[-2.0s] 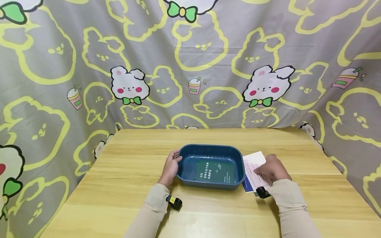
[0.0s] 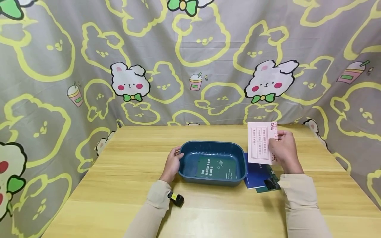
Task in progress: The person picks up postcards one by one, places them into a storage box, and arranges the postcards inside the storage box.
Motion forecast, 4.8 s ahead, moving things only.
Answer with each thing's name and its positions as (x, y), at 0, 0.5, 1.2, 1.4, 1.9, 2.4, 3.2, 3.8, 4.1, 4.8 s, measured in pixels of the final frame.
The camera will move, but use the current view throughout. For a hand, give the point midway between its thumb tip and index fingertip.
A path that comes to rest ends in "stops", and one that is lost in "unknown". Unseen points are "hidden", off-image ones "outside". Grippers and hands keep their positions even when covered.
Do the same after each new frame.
pink postcard with red text: (263, 143) (252, 141) (226, 150) (220, 157) (217, 169) stops
blue postcard with small white text: (258, 172) (258, 172) (258, 172) (258, 172) (258, 172) (257, 170) (262, 153) (265, 141) (259, 141) (246, 142)
right hand: (276, 137) (265, 134) (235, 141) (225, 148) (219, 159) (257, 158) unknown

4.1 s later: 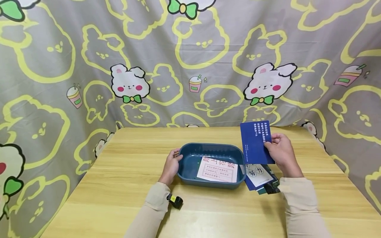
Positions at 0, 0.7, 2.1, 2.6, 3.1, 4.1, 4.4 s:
blue postcard with small white text: (258, 143) (246, 144) (216, 170) stops
white postcard with blue border: (258, 173) (258, 173) (258, 173) (256, 172) (253, 164) (246, 149) (240, 149)
right hand: (269, 140) (257, 140) (227, 154) (258, 168) unknown

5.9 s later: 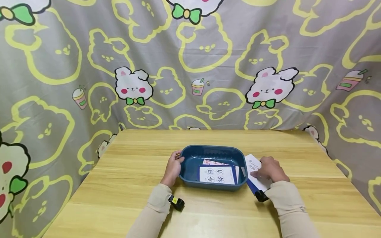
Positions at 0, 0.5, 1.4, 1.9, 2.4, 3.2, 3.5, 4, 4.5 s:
white postcard with gray text: (258, 173) (267, 163) (255, 149) (236, 148) (219, 170) stops
blue postcard with large white characters: (252, 188) (252, 188) (252, 188) (252, 188) (252, 188) (262, 173) (266, 169) (270, 157) (267, 152)
right hand: (257, 169) (275, 157) (265, 142) (244, 142) (221, 161) (266, 171) (272, 166) (280, 152) (277, 145)

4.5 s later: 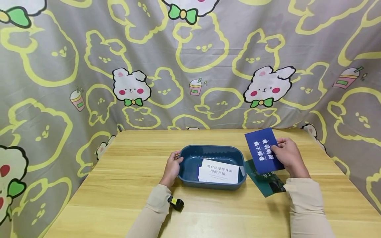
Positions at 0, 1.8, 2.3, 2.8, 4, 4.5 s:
blue postcard with large white characters: (265, 151) (218, 171) stops
green postcard with white lettering: (265, 178) (265, 178) hidden hidden (245, 142) (222, 153)
right hand: (275, 144) (222, 160) unknown

